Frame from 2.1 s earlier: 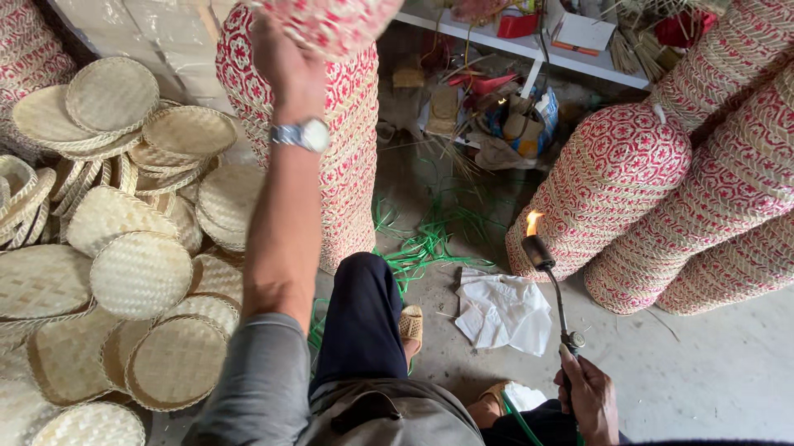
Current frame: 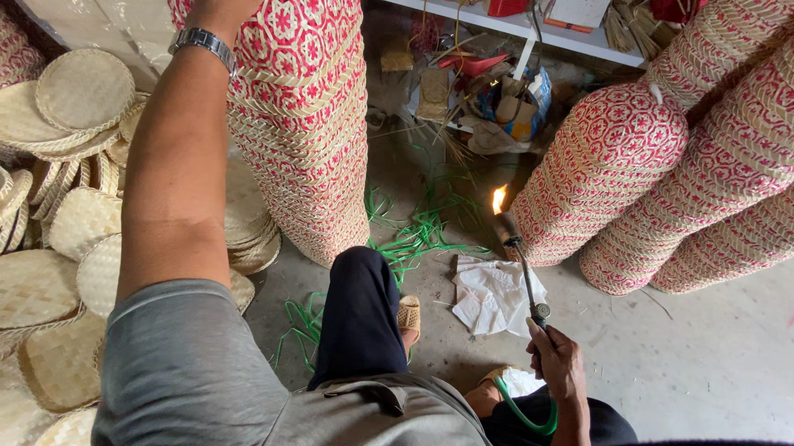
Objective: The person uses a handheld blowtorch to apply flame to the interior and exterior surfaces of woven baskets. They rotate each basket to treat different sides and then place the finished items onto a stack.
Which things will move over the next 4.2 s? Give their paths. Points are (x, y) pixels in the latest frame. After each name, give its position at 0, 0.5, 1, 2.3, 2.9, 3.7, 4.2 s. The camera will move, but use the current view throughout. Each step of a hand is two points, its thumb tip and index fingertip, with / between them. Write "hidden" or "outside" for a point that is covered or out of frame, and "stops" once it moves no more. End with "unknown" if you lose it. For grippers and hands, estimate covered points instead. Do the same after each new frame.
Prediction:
handheld gas blowtorch: (526, 275) (560, 271) (587, 269) (625, 299) (615, 290) (629, 284) (645, 278)
right hand: (532, 322)/(530, 350) (552, 318)/(543, 342) (553, 329)/(554, 334) (581, 344)/(580, 342) (571, 336)/(570, 339) (582, 330)/(581, 331) (601, 318)/(598, 319)

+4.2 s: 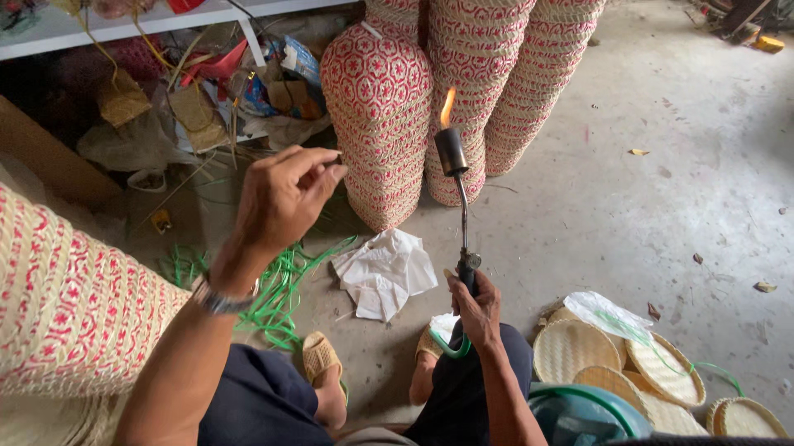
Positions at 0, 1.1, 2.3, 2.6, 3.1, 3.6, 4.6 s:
handheld gas blowtorch: (464, 217) (486, 209) (407, 286) (427, 268) (434, 273) (423, 290) (420, 237)
red-patterned woven basket: (376, 72) (372, 8) (236, 192) (239, 236) (242, 250) (250, 241) (299, 261)
left hand: (340, 174)/(333, 157) outside (124, 165)/(140, 171) (122, 186)/(142, 184) (157, 223)/(181, 221) (184, 239)/(214, 229) (270, 279)/(301, 260)
right hand: (453, 278)/(453, 275) (466, 259)/(464, 263) (455, 340)/(465, 359) (475, 333)/(487, 358) (478, 336)/(488, 361) (463, 341)/(478, 368) (399, 311)/(413, 312)

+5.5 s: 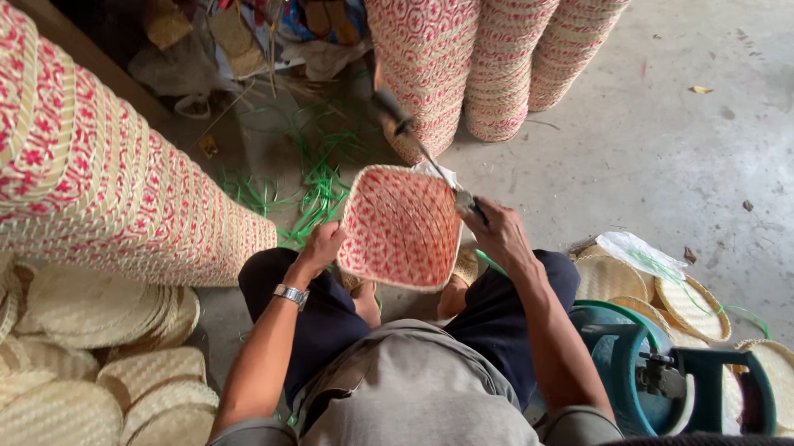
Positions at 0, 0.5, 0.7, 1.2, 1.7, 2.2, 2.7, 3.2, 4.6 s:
handheld gas blowtorch: (432, 161) (405, 203) (409, 203) (442, 194) (439, 189) (378, 189) (423, 159) (419, 183) (385, 189)
red-patterned woven basket: (399, 228) (356, 203) (360, 203) (362, 193) (350, 179) (364, 169) (332, 153) (304, 127) (360, 142)
left hand: (345, 228)/(337, 238) (320, 214)/(313, 203) (319, 214)/(314, 205) (320, 212)/(315, 221) (310, 209)/(311, 207) (331, 210)/(332, 204) (309, 204)/(309, 195) (295, 194)/(284, 182) (330, 200)/(330, 192)
right hand: (460, 219)/(472, 215) (442, 250)/(451, 246) (445, 246)/(458, 248) (460, 236)/(474, 245) (459, 229)/(474, 239) (415, 227)/(429, 229) (451, 208)/(470, 218) (446, 231)/(457, 236) (414, 226)/(429, 234)

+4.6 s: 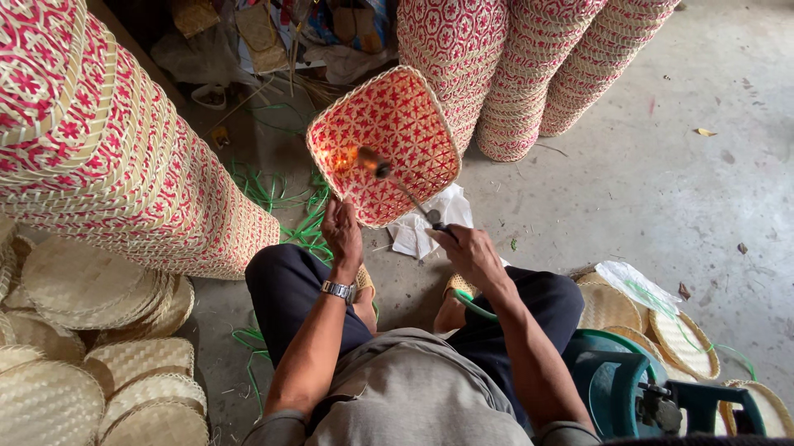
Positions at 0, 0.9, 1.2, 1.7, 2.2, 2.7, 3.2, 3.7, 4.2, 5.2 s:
handheld gas blowtorch: (407, 195) (452, 204) (448, 188) (444, 189) (505, 163) (484, 191) (446, 208) (467, 202) stops
red-patterned woven basket: (383, 145) (361, 148) (382, 163) (404, 178) (409, 179) (365, 203) (334, 181) (330, 186) (324, 174) (297, 139)
left hand: (348, 200)/(348, 191) (333, 193)/(326, 184) (347, 198)/(345, 194) (357, 201)/(353, 197) (383, 230)/(383, 219) (360, 192)/(356, 189) (313, 162)/(313, 153) (293, 163)/(292, 167) (257, 153)/(267, 165) (228, 164)/(250, 142)
right hand: (433, 234)/(446, 244) (464, 245)/(474, 265) (461, 230)/(471, 249) (457, 236)/(464, 249) (478, 212)/(483, 226) (492, 240)/(495, 255) (481, 248)/(488, 268) (494, 243)/(502, 265) (504, 246)/(509, 270) (503, 251)/(508, 276)

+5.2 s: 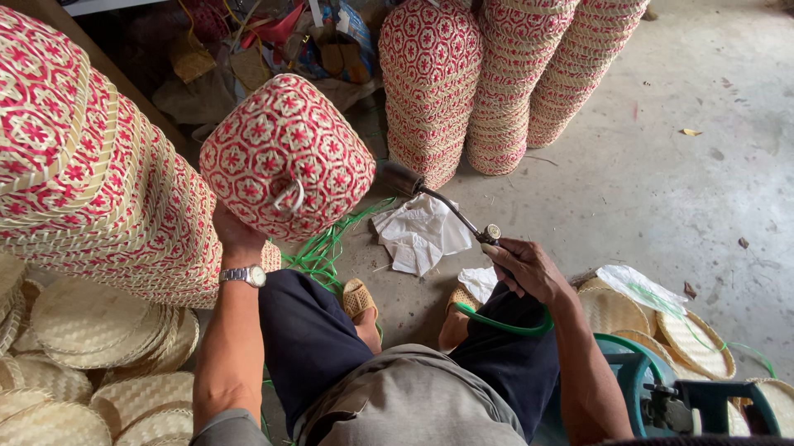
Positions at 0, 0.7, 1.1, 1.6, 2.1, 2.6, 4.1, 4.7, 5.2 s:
handheld gas blowtorch: (449, 206) (435, 216) (443, 212) (455, 205) (445, 208) (451, 190) (436, 216) (421, 219) (447, 182)
red-patterned woven basket: (288, 156) (305, 138) (304, 136) (306, 146) (326, 163) (333, 181) (308, 161) (297, 146) (313, 157)
left hand: (223, 185)/(244, 163) (243, 170)/(263, 148) (235, 164)/(255, 145) (233, 157)/(254, 152) (265, 167)/(278, 180) (308, 179)/(300, 178) (267, 181)/(276, 167) (250, 178)/(257, 166) (250, 172)/(258, 164)
right hand: (489, 246)/(497, 269) (470, 256)/(479, 276) (485, 248)/(494, 273) (494, 243)/(504, 269) (486, 241)/(494, 265) (489, 217)/(501, 241) (470, 251)/(469, 251) (470, 248)/(483, 268) (493, 220)/(503, 246)

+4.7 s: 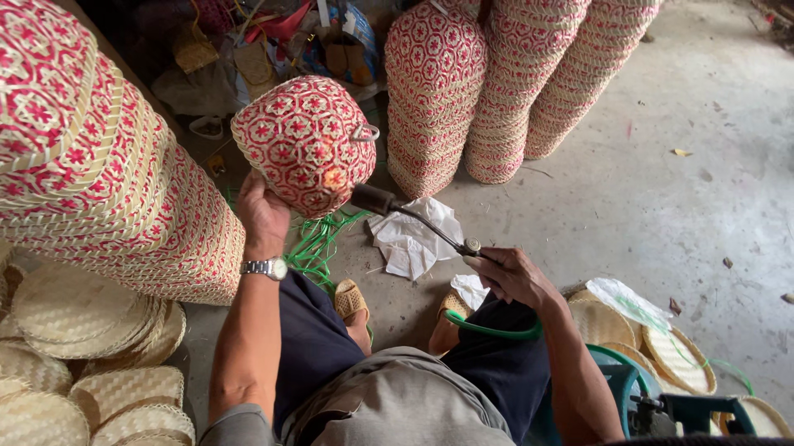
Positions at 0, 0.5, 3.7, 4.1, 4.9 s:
handheld gas blowtorch: (424, 223) (453, 188) (443, 180) (515, 171) (526, 166)
red-patterned woven basket: (304, 145) (319, 157) hidden hidden hidden
right hand: (472, 254)/(483, 275) (497, 228)/(505, 254) (468, 235)/(469, 255) (512, 226)/(502, 238) (521, 218)/(510, 227)

